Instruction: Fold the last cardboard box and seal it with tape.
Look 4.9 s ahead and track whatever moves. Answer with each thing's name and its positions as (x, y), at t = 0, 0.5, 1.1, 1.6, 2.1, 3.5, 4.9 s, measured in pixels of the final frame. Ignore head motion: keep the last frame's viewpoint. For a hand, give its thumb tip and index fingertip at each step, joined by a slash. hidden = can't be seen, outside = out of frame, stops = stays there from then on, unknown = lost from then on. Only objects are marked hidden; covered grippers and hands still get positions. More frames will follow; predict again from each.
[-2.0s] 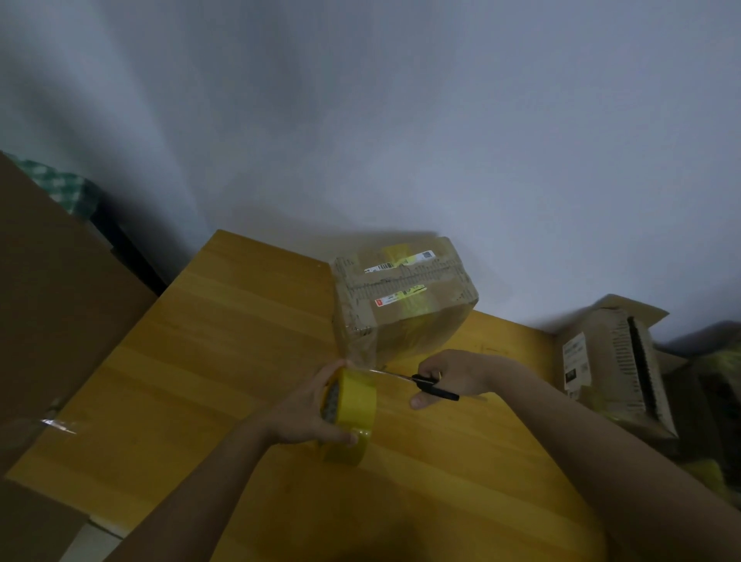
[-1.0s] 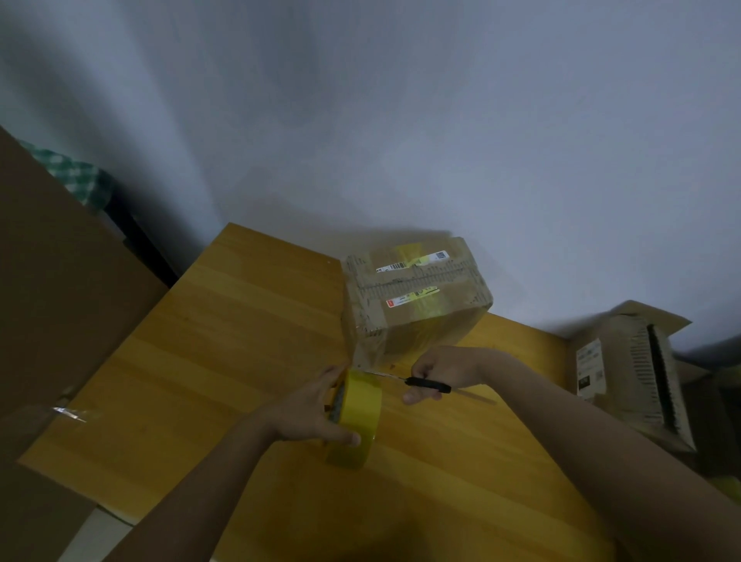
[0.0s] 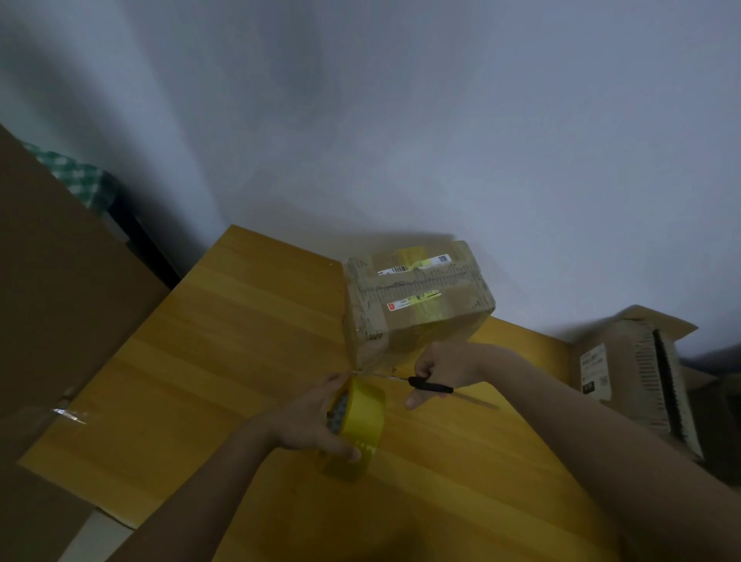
brown cardboard box: (417, 304) (417, 304) (417, 304) (417, 304) (414, 305) (393, 316) (390, 315)
roll of yellowish packing tape: (354, 425) (357, 433) (421, 461) (459, 451) stops
black-handled scissors: (411, 381) (431, 390) (524, 472) stops
left hand: (364, 456)/(365, 374) (368, 474)/(355, 379) (431, 515)/(410, 413) (365, 420)/(383, 427) (362, 263)/(372, 255) (369, 310)/(355, 306) (330, 319)/(348, 320)
right hand: (399, 402)/(433, 389) (431, 417)/(446, 371) (427, 447)/(429, 464) (426, 475)/(438, 469) (409, 333)/(395, 347) (467, 357)/(463, 361) (443, 355)/(427, 345)

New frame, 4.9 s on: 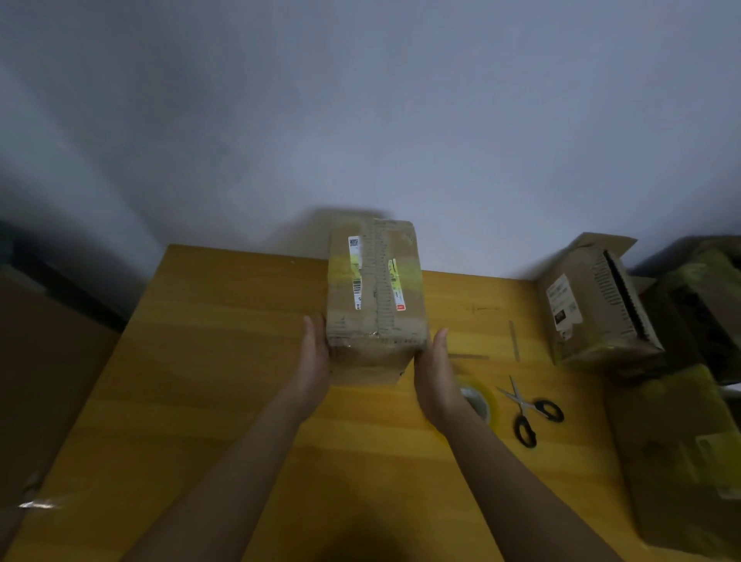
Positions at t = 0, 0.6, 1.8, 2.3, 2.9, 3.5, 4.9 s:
brown cardboard box: (374, 299) (342, 392) (358, 438) (357, 436) (360, 441) stops
left hand: (318, 320)/(334, 316) (310, 289)/(341, 307) (328, 339)/(347, 328) (357, 344)/(349, 317) (368, 369)/(359, 327) (347, 327)/(345, 334) (340, 324)/(349, 330)
right hand: (438, 324)/(416, 319) (444, 300)/(408, 336) (396, 346)/(384, 326) (364, 355)/(368, 317) (384, 357)/(386, 321) (383, 334)/(381, 344) (394, 348)/(395, 328)

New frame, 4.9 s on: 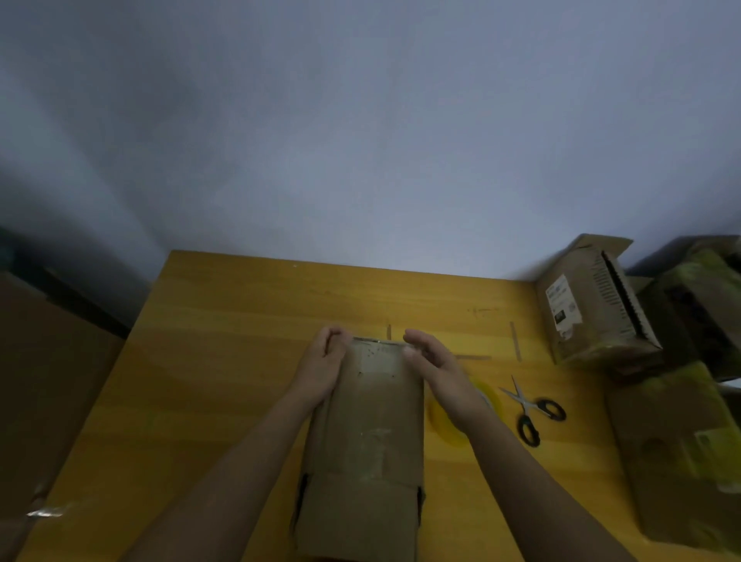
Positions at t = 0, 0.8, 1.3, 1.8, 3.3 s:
brown cardboard box: (365, 444) (361, 446) (378, 339) (380, 319) (559, 277)
left hand: (347, 327)/(356, 332) (366, 337)/(344, 330) (387, 240)/(369, 251) (356, 259)/(351, 272) (528, 265)/(500, 260)
right hand: (402, 349)/(401, 330) (411, 347)/(401, 356) (466, 273)/(449, 285) (414, 295)/(421, 274) (632, 275)/(625, 277)

